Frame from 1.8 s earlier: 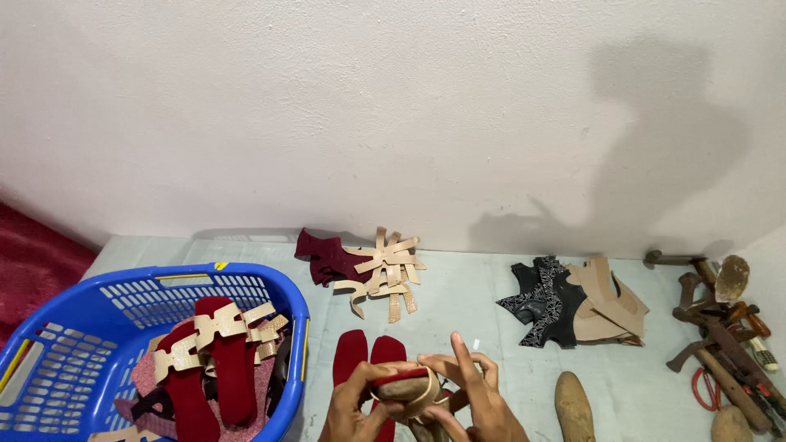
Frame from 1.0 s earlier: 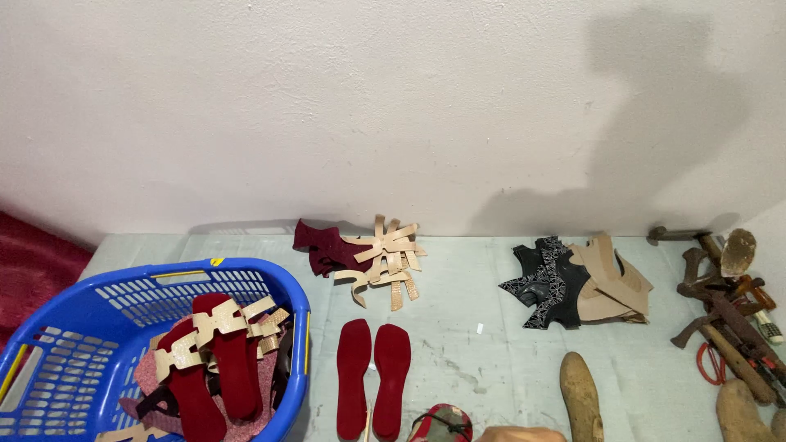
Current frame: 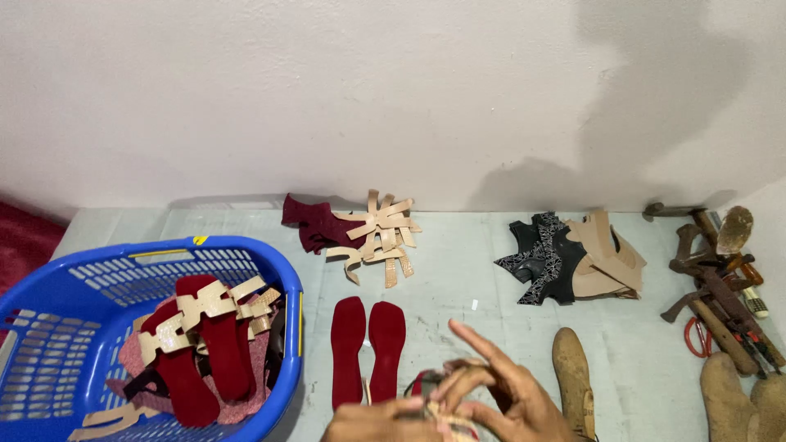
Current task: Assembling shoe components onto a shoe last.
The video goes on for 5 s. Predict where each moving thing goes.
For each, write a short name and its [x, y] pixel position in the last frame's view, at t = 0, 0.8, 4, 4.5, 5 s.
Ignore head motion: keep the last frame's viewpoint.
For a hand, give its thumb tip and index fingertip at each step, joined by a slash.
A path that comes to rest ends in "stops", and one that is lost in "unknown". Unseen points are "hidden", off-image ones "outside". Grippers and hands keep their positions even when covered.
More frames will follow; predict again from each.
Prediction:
red sandal with beige strap: [436, 411] [413, 373] hidden hidden [424, 374]
wooden shoe last: hidden [422, 381] hidden hidden [440, 397]
left hand: [417, 431]/[426, 427] [393, 382]/[373, 317] unknown
right hand: [453, 421]/[452, 330] [450, 423]/[425, 308] [448, 378]/[461, 368] [449, 344]/[455, 306] [477, 338]/[459, 340]

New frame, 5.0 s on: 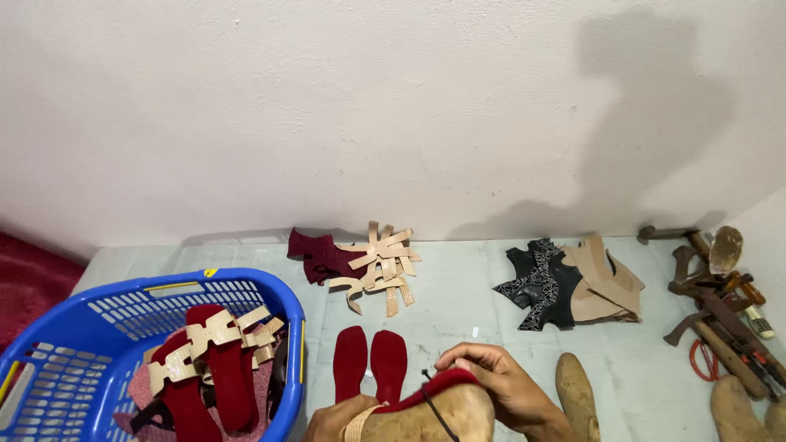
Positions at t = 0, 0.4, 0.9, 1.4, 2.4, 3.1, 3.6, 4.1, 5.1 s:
red sandal with beige strap: [411, 398] [412, 438] [405, 430] [395, 399] [387, 361] [374, 366] [390, 347] [357, 346] [384, 368]
wooden shoe last: [427, 420] outside outside [406, 426] [412, 375] [396, 373] [405, 365] [384, 369] [485, 411]
left hand: [380, 433]/[377, 404] [369, 435]/[368, 412] [347, 422]/[351, 408] outside/[367, 395] [358, 372]/[397, 328] [358, 376]/[372, 306] [367, 336]/[384, 331] [352, 333]/[368, 333] [375, 331]/[376, 324]
right hand: [460, 359]/[443, 361] [461, 432]/[437, 412] [495, 423]/[472, 403] [435, 429]/[425, 385] unknown

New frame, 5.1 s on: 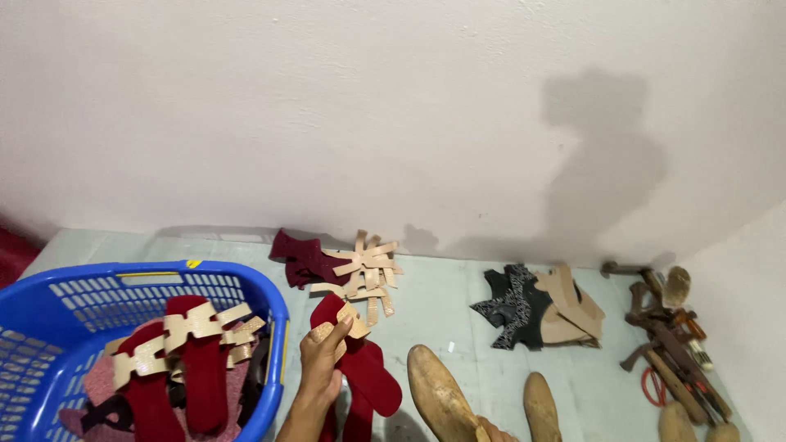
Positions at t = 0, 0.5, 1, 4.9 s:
red sandal with beige strap: [355, 356] [424, 387] [453, 395] hidden
wooden shoe last: [443, 400] [474, 394] [501, 389] hidden
left hand: [347, 319]/[348, 312] [423, 364]/[421, 364] [457, 383]/[448, 381] unknown

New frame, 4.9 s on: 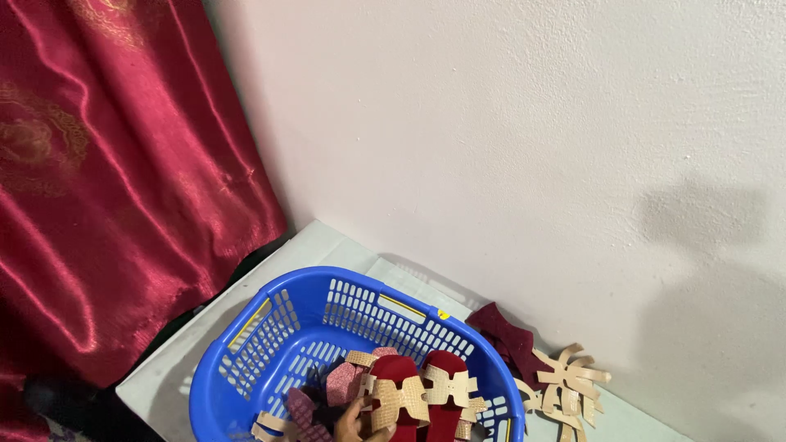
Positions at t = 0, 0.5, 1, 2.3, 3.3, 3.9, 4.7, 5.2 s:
red sandal with beige strap: hidden hidden [384, 422] outside stops

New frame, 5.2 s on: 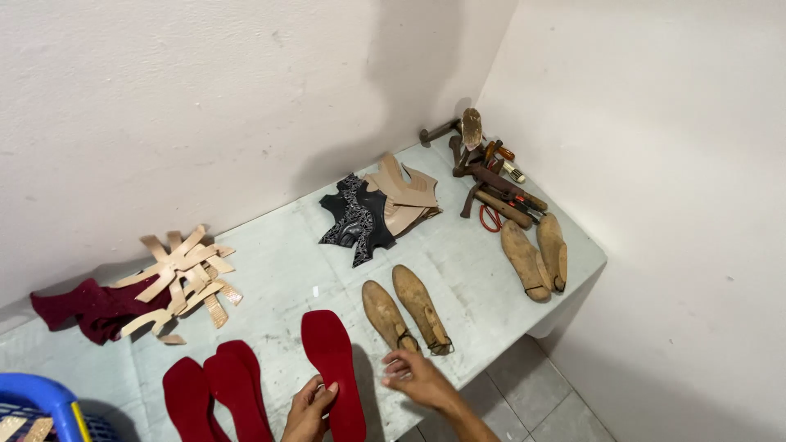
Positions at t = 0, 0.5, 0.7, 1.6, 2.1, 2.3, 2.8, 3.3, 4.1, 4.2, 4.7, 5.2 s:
wooden shoe last: [421, 308] [420, 301] [423, 307] [421, 303] [385, 253] [363, 262] [326, 280] [323, 282] [322, 286] [322, 287] [323, 286] [312, 278]
red insole: [335, 372] [363, 346] [370, 343] [343, 337] [337, 283] [324, 283] [293, 279] [285, 270] [276, 267] [277, 267] [278, 266] [262, 261]
left hand: [334, 382]/[338, 378] [365, 358]/[356, 345] [372, 357]/[365, 343] [345, 357]/[339, 343] [337, 285]/[331, 278] [321, 280]/[317, 278] [314, 295]/[295, 281] [330, 299]/[299, 281] [349, 307]/[299, 284] [350, 306]/[299, 284] [351, 304]/[301, 284] [336, 300]/[293, 280]
right hand: [383, 383]/[385, 366] [420, 332]/[434, 296] [421, 335]/[441, 295] [423, 328]/[443, 292] [392, 293]/[403, 235] [368, 303]/[379, 240] [341, 323]/[348, 260] [341, 322]/[347, 263] [338, 322]/[345, 262] [337, 323]/[346, 262] [337, 323]/[346, 262] [333, 324]/[339, 262]

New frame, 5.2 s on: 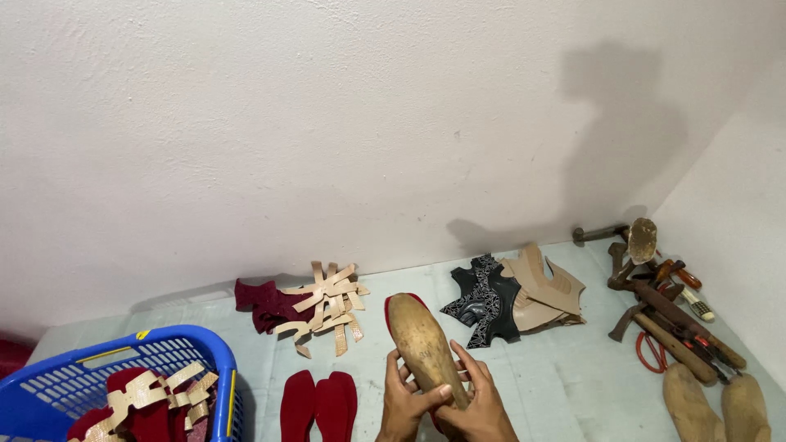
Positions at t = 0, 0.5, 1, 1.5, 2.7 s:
wooden shoe last: [426, 352] [375, 342] [384, 345] [381, 343] [362, 353]
red insole: [391, 322] [344, 289] [323, 326] [321, 322] [384, 331]
left hand: [444, 387]/[409, 347] [377, 353]/[356, 331] [385, 352]/[365, 342] [387, 354]/[364, 338] [331, 381]/[349, 334]
right hand: [434, 406]/[454, 345] [419, 425]/[442, 351] [415, 398]/[442, 345] [416, 409]/[443, 344] [439, 415]/[446, 395]

